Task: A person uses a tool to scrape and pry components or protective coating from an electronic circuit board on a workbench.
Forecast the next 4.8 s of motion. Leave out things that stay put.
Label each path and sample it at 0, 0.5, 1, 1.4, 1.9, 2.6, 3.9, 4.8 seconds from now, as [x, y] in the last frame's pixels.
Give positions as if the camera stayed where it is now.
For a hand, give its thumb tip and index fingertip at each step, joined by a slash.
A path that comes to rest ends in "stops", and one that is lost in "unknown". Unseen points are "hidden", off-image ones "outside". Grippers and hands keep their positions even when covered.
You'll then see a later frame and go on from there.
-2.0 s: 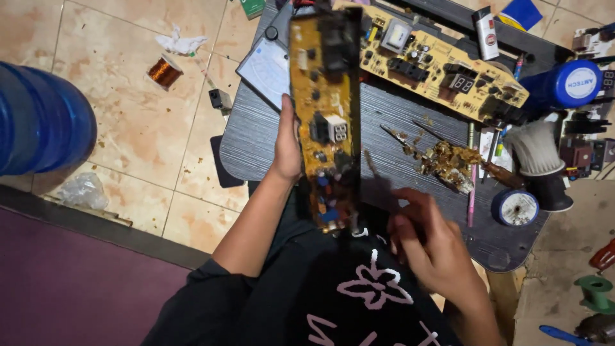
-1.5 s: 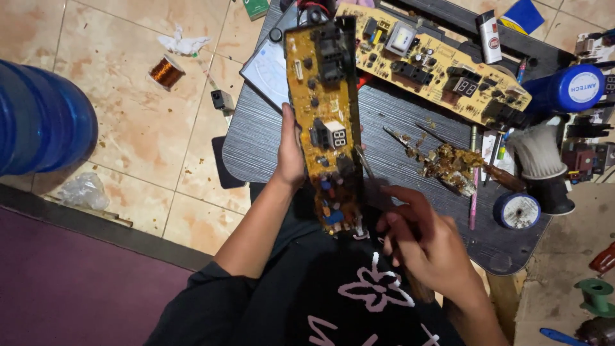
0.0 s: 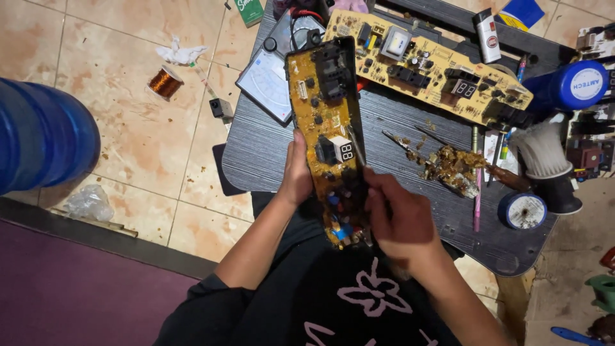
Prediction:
amber-coated circuit board in black housing: [329, 140] [332, 141] [336, 143] [338, 143] [341, 143] [341, 144] [350, 148] [331, 171]
flat metal scraping tool: [361, 160] [362, 149] [365, 156] [366, 160] [362, 147] [368, 150] [364, 139] [375, 163]
left hand: [290, 138]/[318, 140] [302, 125]/[309, 130] [302, 127]/[316, 136] [306, 120]/[313, 128] [312, 119]/[318, 130] [311, 118]/[318, 130] [320, 117]/[325, 131] [319, 137]/[354, 135]
right hand: [374, 194]/[362, 182] [370, 184]/[360, 166] [380, 192]/[366, 182] [386, 193]/[372, 179] [374, 181]/[363, 173] [390, 185]/[382, 178] [379, 172]/[372, 157] [419, 207]/[392, 173]

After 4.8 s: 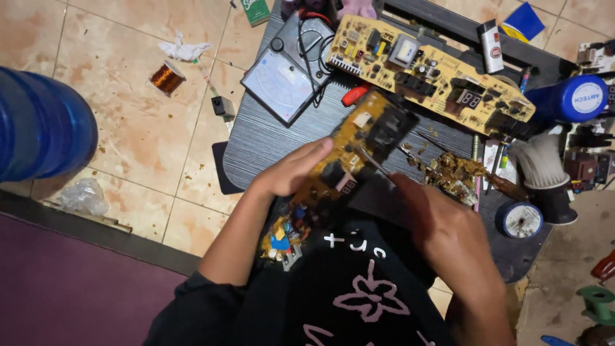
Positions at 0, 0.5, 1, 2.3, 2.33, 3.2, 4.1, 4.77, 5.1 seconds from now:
flat metal scraping tool: [380, 168] [394, 165] [392, 161] [396, 169] [396, 168] [394, 169] [389, 166] [385, 167] [383, 166]
left hand: [325, 140]/[359, 139] [341, 140]/[346, 133] [336, 138]/[347, 136] [349, 137]/[350, 134] [349, 138]/[349, 134] [350, 139]/[349, 135] [346, 135]/[350, 137] stops
right hand: [421, 213]/[396, 178] [434, 201]/[408, 177] [418, 193]/[406, 190] [427, 195]/[407, 177] [428, 196]/[407, 178] [428, 198]/[406, 179] [409, 199]/[397, 183] [403, 205]/[391, 183] [398, 204]/[389, 181]

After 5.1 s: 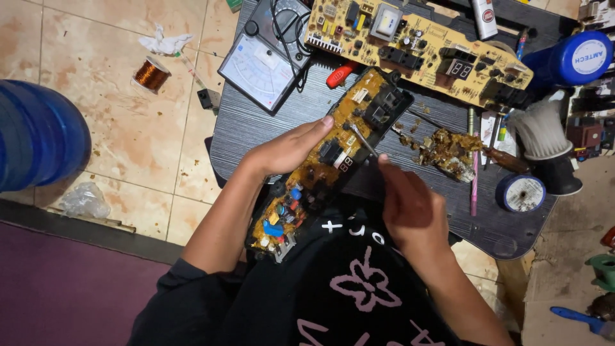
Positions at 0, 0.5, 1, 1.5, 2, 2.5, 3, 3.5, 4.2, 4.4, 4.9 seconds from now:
flat metal scraping tool: [371, 148] [373, 147] [371, 148] [385, 150] stops
right hand: [389, 187]/[378, 163] [395, 180]/[381, 163] [389, 172]/[383, 168] [411, 183]/[401, 172] [411, 190]/[397, 173] [411, 186]/[392, 171] [415, 187]/[395, 175] [412, 183]/[393, 174] [409, 178]/[394, 169] [413, 186]/[399, 174] [412, 181]/[396, 172]

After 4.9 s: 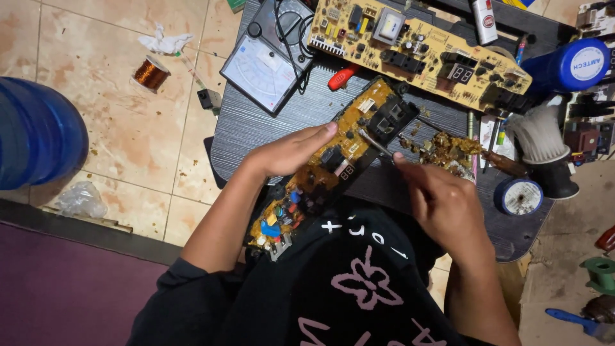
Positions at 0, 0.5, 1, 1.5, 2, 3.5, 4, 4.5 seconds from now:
flat metal scraping tool: [385, 150] [383, 151] [376, 147] [385, 150] [382, 149] [379, 149] [376, 141] [386, 153]
right hand: [414, 183]/[399, 174] [411, 186]/[391, 170] [403, 176]/[387, 164] [409, 181]/[397, 171] [411, 187]/[392, 169] [405, 187]/[390, 171] [391, 170]/[382, 167] [414, 184]/[399, 172]

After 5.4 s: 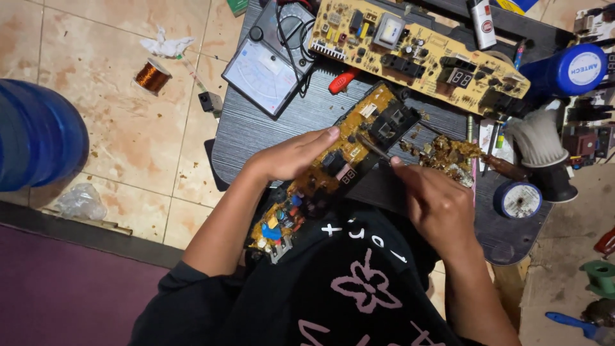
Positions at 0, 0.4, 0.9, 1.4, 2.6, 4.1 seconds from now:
right hand: [413, 183]/[396, 175] [403, 180]/[388, 176] [405, 173]/[395, 166] [398, 186]/[383, 169] [407, 195]/[394, 176] [395, 183]/[386, 172]

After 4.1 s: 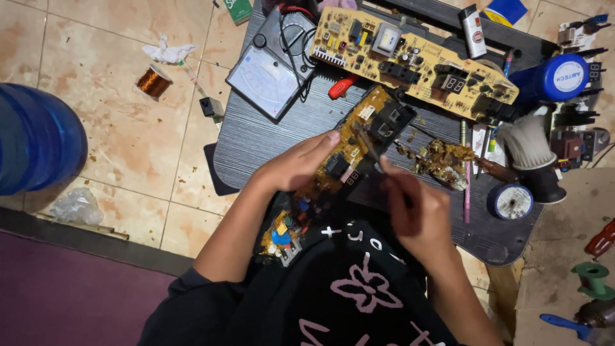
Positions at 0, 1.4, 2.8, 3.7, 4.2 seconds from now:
amber-coated circuit board in black housing: [336, 171] [326, 157] [346, 144] stops
flat metal scraping tool: [375, 152] [419, 144] [384, 163] [386, 166] [388, 176]
left hand: [320, 136]/[340, 134] [317, 118]/[320, 118] [327, 108]/[366, 117] [321, 107]/[353, 112] [325, 103]/[359, 112]
right hand: [392, 182]/[383, 171] [427, 177]/[424, 152] [385, 198]/[382, 178] [388, 202]/[383, 178] [404, 208]/[398, 187]

